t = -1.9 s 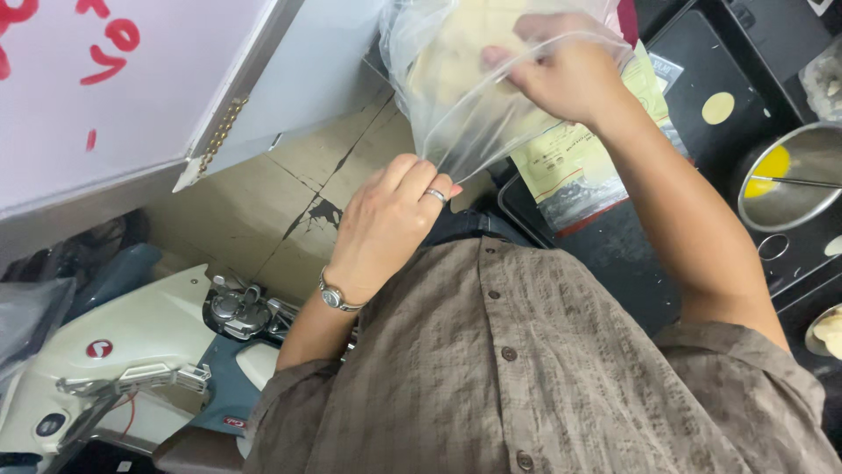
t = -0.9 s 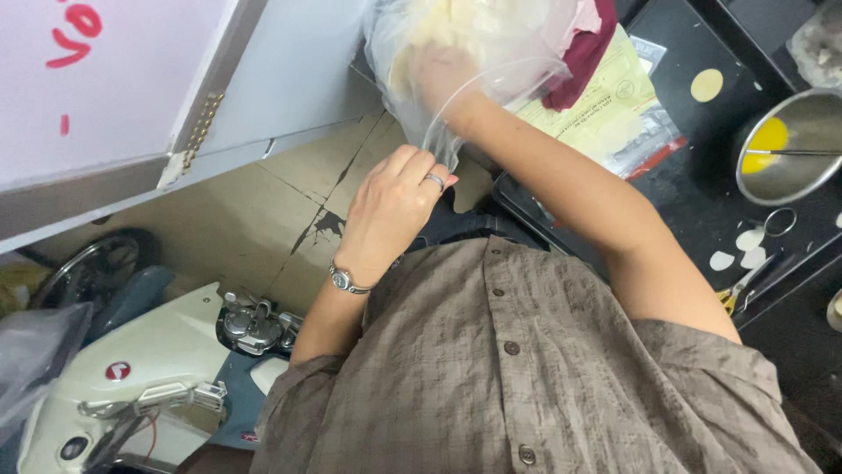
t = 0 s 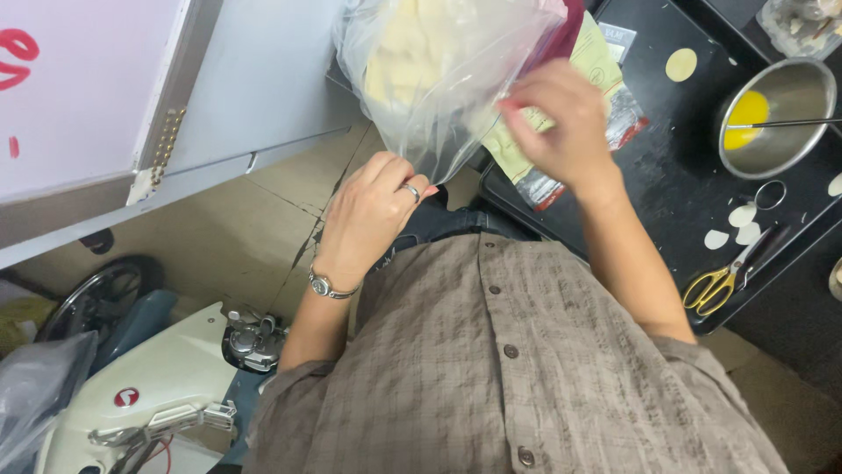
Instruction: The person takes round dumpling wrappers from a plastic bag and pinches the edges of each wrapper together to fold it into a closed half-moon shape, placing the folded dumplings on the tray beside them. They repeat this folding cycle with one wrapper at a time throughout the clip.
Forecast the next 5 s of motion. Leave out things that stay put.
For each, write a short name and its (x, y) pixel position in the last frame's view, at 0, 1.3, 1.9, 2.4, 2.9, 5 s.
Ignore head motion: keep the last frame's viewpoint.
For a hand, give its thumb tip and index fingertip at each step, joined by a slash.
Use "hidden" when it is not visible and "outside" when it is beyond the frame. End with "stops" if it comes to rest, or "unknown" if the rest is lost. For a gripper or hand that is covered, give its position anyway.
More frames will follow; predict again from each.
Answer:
clear zip bag of dough sheets: (432, 72) (445, 68) (499, 58) (529, 66) (536, 60) hidden
left hand: (434, 194)/(412, 192) (448, 177)/(428, 176) (448, 73)/(449, 60) (487, 99)/(485, 54) (492, 102)/(466, 29) unknown
right hand: (505, 115)/(516, 113) (479, 27)/(481, 18) (500, 97)/(491, 36) (501, 43)/(506, 18) (525, 82)/(511, 51) unknown

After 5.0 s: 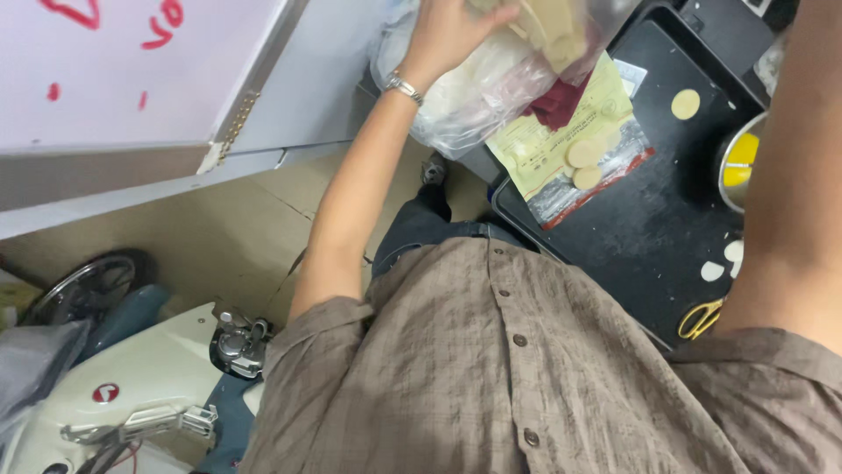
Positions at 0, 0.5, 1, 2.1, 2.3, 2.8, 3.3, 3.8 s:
clear zip bag of dough sheets: hidden hidden (474, 31) (491, 20) (528, 5) (498, 41) (505, 27) (526, 29)

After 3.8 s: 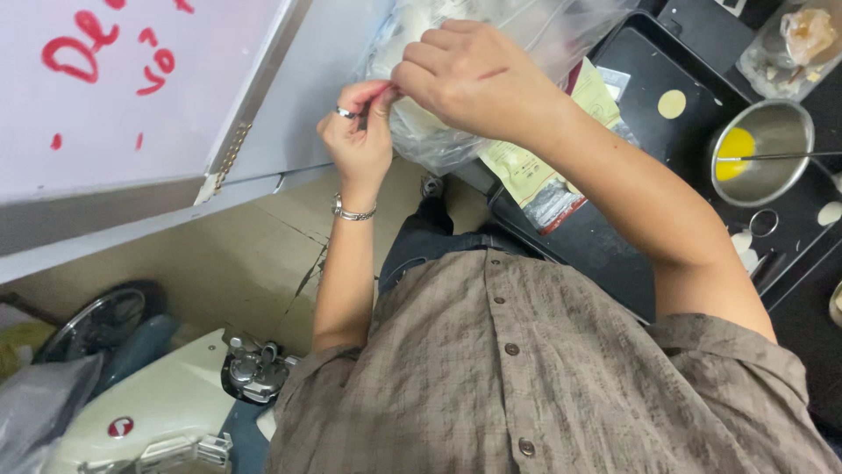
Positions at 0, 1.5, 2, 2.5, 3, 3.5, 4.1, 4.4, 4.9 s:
clear zip bag of dough sheets: (507, 46) (443, 51) (393, 23) (414, 42) stops
yellow-green pouch with red edges: (542, 171) (542, 171) (554, 157) (601, 165) (600, 167) (600, 167) (600, 167) (597, 171) (758, 215)
round stack of dough wrappers: (582, 187) (582, 187) (582, 187) (582, 187) (611, 213) (643, 228) (652, 241) (658, 267) (648, 243)
left hand: (388, 86)/(386, 86) (477, 146)/(490, 131) (475, 73)/(488, 35) (547, 157)/(562, 137) (561, 210)/(589, 185) (620, 236)/(623, 216) (637, 256)/(634, 246) (633, 276)/(630, 267) (632, 246)/(627, 239)

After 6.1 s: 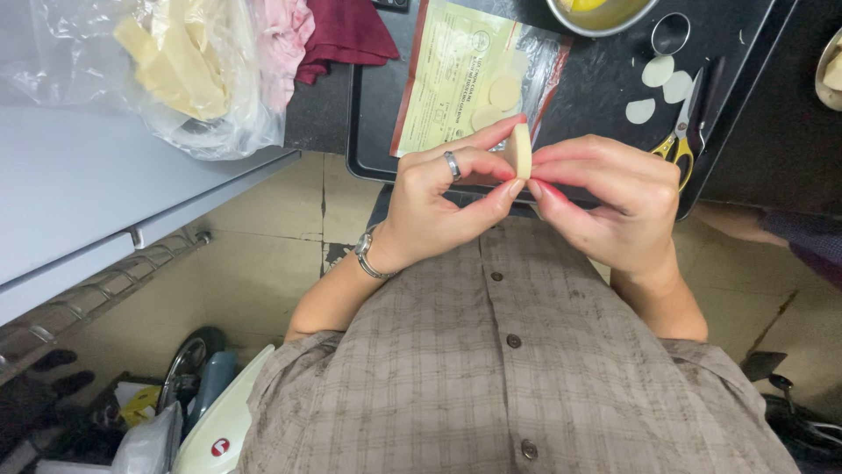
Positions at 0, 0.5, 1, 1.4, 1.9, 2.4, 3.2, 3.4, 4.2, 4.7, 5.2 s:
round stack of dough wrappers: (521, 150) (522, 152) (520, 151) (517, 156) (458, 138) (477, 136) (486, 161) (484, 158) (486, 160) (479, 180) (453, 138)
round white paper liner: hidden hidden hidden hidden (548, 134) (386, 107) stops
left hand: (512, 188)/(510, 173) (512, 190)/(508, 178) (513, 188)/(506, 176) (514, 187)/(501, 172) (430, 142)/(428, 138) (474, 163)/(461, 153) (485, 190)/(473, 176) (485, 188)/(473, 175) (484, 191)/(477, 178) (458, 195)/(456, 186) (451, 166)/(440, 150)
right hand: (533, 178)/(539, 167) (534, 183)/(538, 167) (537, 179)/(540, 166) (534, 182)/(540, 171) (571, 145)/(575, 145) (501, 167)/(503, 148) (508, 187)/(503, 170) (506, 188)/(501, 170) (489, 189)/(500, 158) (527, 134)/(533, 133) (487, 154)/(492, 132)

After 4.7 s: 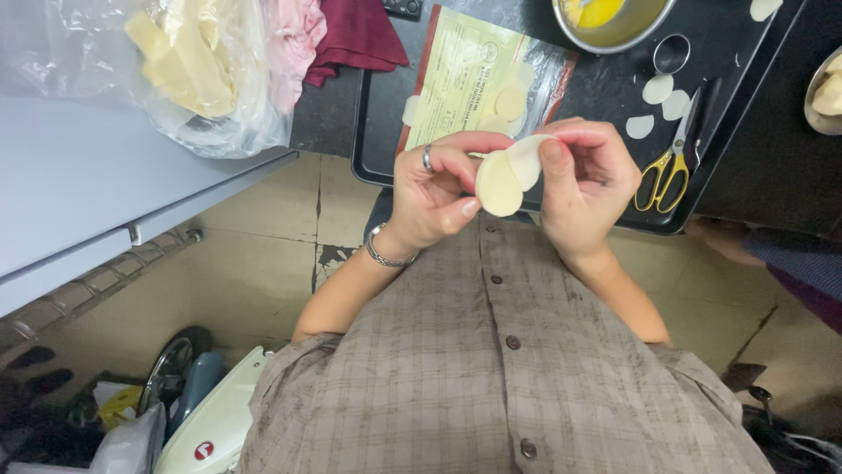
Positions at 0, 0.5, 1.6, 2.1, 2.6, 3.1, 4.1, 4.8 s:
round stack of dough wrappers: (499, 184) (473, 143) (494, 153) (492, 158) (487, 167) (459, 135) (485, 189) (502, 159)
left hand: (478, 198)/(475, 189) (471, 170)/(461, 153) (492, 187)/(486, 168) (487, 183)/(480, 172) (486, 177)/(463, 181) (448, 135)/(449, 114) (476, 190)/(484, 191) (489, 160)/(503, 132)
right hand: (547, 141)/(552, 141) (507, 159)/(514, 138) (512, 183)/(513, 167) (505, 183)/(512, 161) (528, 147)/(534, 143) (491, 149)/(500, 115) (498, 191)/(507, 174) (536, 142)/(527, 150)

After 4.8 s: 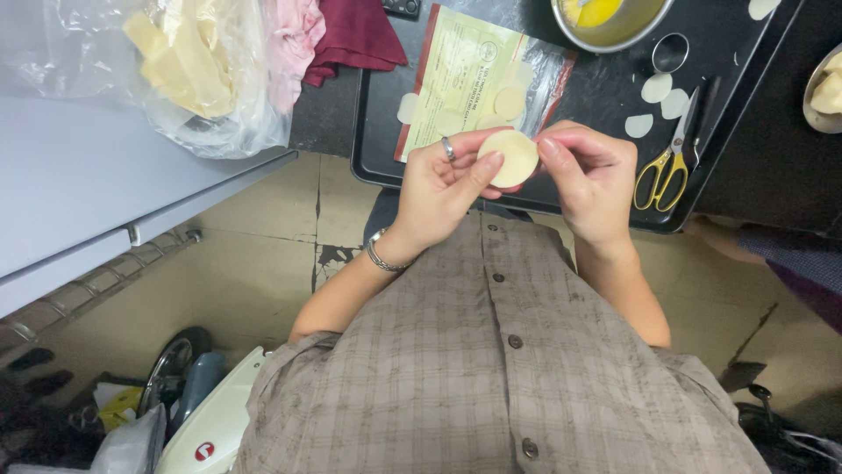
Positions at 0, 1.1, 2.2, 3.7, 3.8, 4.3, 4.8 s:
round stack of dough wrappers: (508, 158) (398, 155) (469, 142) (396, 146) (400, 146) stops
left hand: (496, 159)/(509, 131) (388, 134)/(409, 131) (468, 173)/(463, 162) (386, 144)/(399, 130) stops
right hand: (543, 141)/(533, 149) (420, 66)/(419, 7) (487, 169)/(486, 154) (401, 55)/(402, 5) (403, 57)/(404, 7) (404, 54)/outside (404, 52)/outside

